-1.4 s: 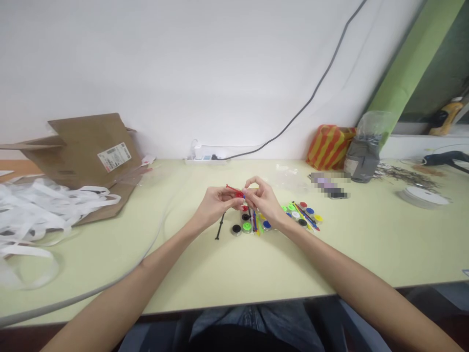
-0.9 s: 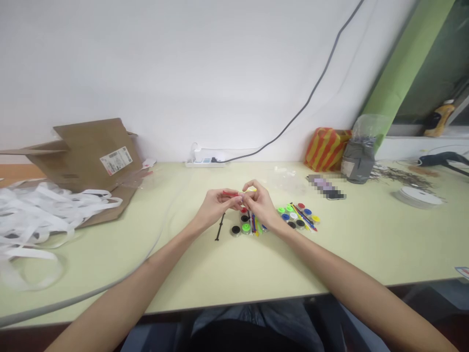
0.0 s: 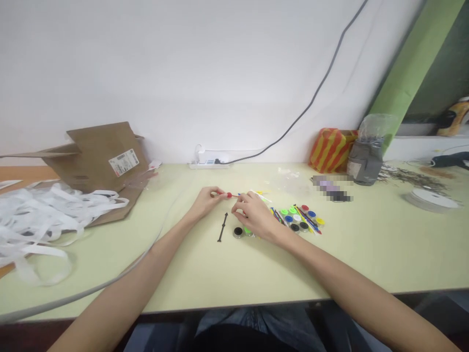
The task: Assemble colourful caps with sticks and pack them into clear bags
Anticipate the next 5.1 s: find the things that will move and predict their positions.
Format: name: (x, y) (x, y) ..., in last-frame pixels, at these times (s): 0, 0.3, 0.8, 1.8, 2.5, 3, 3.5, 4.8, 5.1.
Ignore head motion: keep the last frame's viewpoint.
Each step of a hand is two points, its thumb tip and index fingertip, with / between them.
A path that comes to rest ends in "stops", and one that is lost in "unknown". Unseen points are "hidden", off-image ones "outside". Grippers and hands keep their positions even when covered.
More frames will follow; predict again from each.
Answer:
black round cap: (238, 231) (237, 232) (236, 200) (230, 187) (243, 194) (243, 194) (230, 182) (234, 200) (233, 200)
black plastic stick: (223, 227) (223, 227) (223, 227) (221, 199) (239, 193) (237, 191) (230, 180) (232, 201) (232, 201)
left hand: (230, 195)/(227, 198) (228, 194)/(226, 199) (238, 189)/(244, 201) (232, 186)/(232, 187) (246, 199)/(242, 194) (244, 197)/(244, 194) (235, 188)/(232, 181) (232, 202)/(225, 205) (232, 201)/(226, 204)
right hand: (236, 212)/(233, 215) (235, 238)/(235, 233) (234, 201)/(235, 201) (232, 201)/(235, 203) (250, 193)/(243, 194) (247, 195)/(240, 195) (258, 187)/(249, 169) (281, 181)/(273, 173) (283, 182)/(275, 174)

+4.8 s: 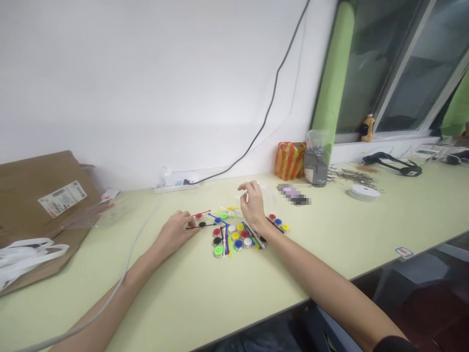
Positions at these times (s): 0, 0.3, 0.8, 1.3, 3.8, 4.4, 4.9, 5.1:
clear plastic bag: hidden hidden hidden hidden (257, 186) (259, 192) (220, 208) (217, 217)
left hand: (202, 227)/(194, 231) (201, 225)/(196, 230) (200, 222)/(195, 231) (200, 222)/(199, 220) unknown
right hand: (247, 198)/(238, 191) (250, 198)/(241, 192) (244, 199)/(236, 196) (223, 218)/(214, 218) unknown

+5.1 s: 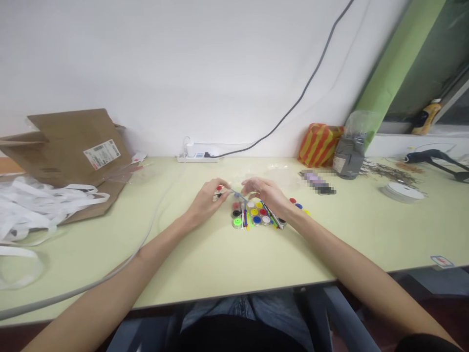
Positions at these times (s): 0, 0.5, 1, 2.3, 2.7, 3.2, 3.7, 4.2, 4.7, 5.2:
clear plastic bag: (236, 190) (236, 178) (233, 163) (237, 186) (240, 184) (238, 185) (240, 182) (236, 186) (233, 183) (229, 183)
left hand: (230, 192)/(229, 186) (221, 181)/(217, 172) (228, 191)/(235, 186) (209, 193)/(237, 170) (207, 195)/(240, 173) (205, 195)/(237, 171) (228, 195)/(239, 172) (235, 198)/(241, 172) (220, 189)/(233, 167) (217, 189)/(226, 168)
right hand: (255, 178)/(245, 184) (259, 178)/(262, 168) (239, 197)/(233, 178) (248, 191)/(247, 176) (255, 187)/(259, 173) (256, 183)/(248, 182) (241, 191)/(235, 186) (234, 200)/(233, 179) (249, 184)/(245, 178) (258, 191)/(258, 194)

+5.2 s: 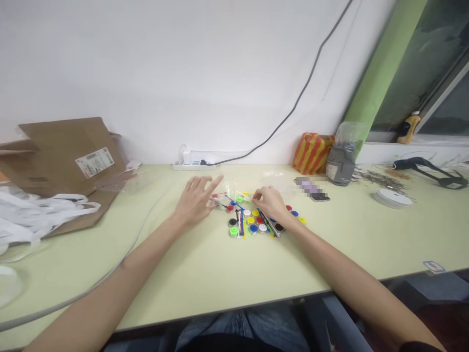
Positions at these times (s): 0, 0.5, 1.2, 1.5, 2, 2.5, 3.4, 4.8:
clear plastic bag: (226, 192) (226, 190) (225, 188) (226, 188) (229, 191) (230, 193) (224, 192) (222, 179)
white cap on white stick: (251, 198) (252, 185) (224, 199) hidden hidden hidden hidden (233, 196)
yellow cap on yellow stick: (246, 195) (246, 195) (246, 195) (246, 195) (246, 195) (250, 192) (221, 201) (217, 192)
left hand: (213, 198)/(222, 177) (213, 200)/(222, 178) (221, 199)/(220, 173) (219, 197)/(219, 172) (220, 203)/(228, 177) (221, 204)/(230, 179) (229, 204)/(221, 171) (232, 200)/(229, 192)
right hand: (255, 200)/(254, 202) (262, 185)/(259, 187) (230, 206)/(225, 196) (241, 196)/(237, 196) (259, 193)/(257, 191) (257, 192)/(257, 196) (233, 200)/(230, 203) (259, 185)/(255, 174)

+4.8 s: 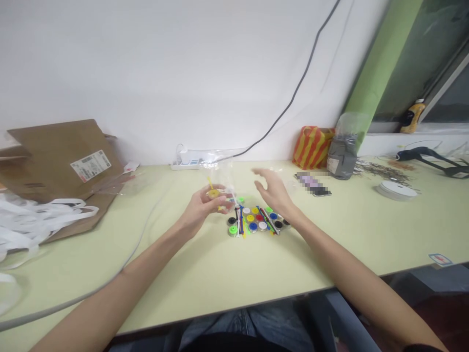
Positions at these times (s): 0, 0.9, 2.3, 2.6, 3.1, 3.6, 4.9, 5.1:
clear plastic bag: (218, 178) (231, 201) (236, 212) (235, 212) (234, 211) (232, 214) (229, 216) (229, 220)
white cap on white stick: (230, 195) (236, 215) (237, 224) (237, 225) (236, 226) stops
yellow cap on yellow stick: (213, 192) (222, 210) (224, 218) (223, 219) (223, 220) (224, 219) (225, 221) (224, 224)
green cap on green stick: (241, 200) (261, 168) (258, 177) (256, 175) (251, 178) (233, 192) (225, 208) (223, 216)
left hand: (229, 199)/(227, 191) (225, 197)/(236, 201) (226, 198)/(237, 198) (227, 199)/(236, 205) (227, 198)/(235, 210) (227, 198)/(238, 198) (225, 195)/(235, 189) (226, 197)/(236, 190)
right hand: (257, 182)/(253, 171) (279, 164)/(277, 166) (271, 171)/(271, 174) (273, 169)/(273, 172) (268, 171)/(268, 173) (248, 184)/(247, 186) (239, 199)/(241, 199) (237, 204)/(236, 206)

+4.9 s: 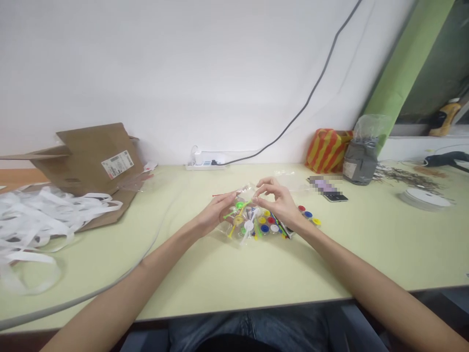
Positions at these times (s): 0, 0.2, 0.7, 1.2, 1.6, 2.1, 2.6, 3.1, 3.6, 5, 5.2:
black round cap: hidden hidden hidden hidden (227, 204) (227, 204) (227, 204) hidden hidden (251, 133) (237, 165)
black plastic stick: hidden hidden hidden hidden (228, 204) (228, 204) (228, 204) hidden hidden (248, 135) (235, 169)
clear plastic bag: (242, 215) (241, 219) (240, 213) (230, 185) (208, 174) (208, 173) (209, 175) (230, 198) (227, 193) (230, 193) (230, 195)
white cap on white stick: (248, 226) (247, 229) (245, 222) (237, 191) (219, 184) (220, 184) (221, 185) (240, 206) (236, 197) stops
yellow cap on yellow stick: (237, 220) (236, 223) (234, 217) (226, 193) (211, 181) (212, 182) (211, 183) (231, 200) (229, 194) stops
green cap on green stick: (240, 206) (236, 214) (232, 211) (219, 192) (208, 188) (207, 189) (206, 190) (225, 203) (220, 196) (221, 201) (221, 201)
blue cap on blue stick: hidden hidden hidden (244, 202) (244, 202) (244, 202) (240, 181) (235, 173) (224, 190) (227, 196) (227, 197)
left hand: (238, 195)/(247, 190) (239, 196)/(248, 190) (235, 189)/(238, 179) (235, 195)/(231, 180) (224, 184)/(213, 181) (224, 186)/(216, 178) (224, 186)/(216, 178) (242, 209)/(240, 189) (236, 196)/(229, 181) (241, 203)/(231, 181) (240, 203)/(231, 180)
right hand: (253, 199)/(254, 199) (250, 204)/(249, 205) (257, 193)/(261, 199) (262, 189)/(262, 175) (249, 203)/(243, 201) (252, 199)/(249, 194) (244, 183)/(246, 185) (240, 163)/(239, 168) (244, 150)/(234, 150) (260, 130)/(258, 138) (240, 153)/(243, 157)

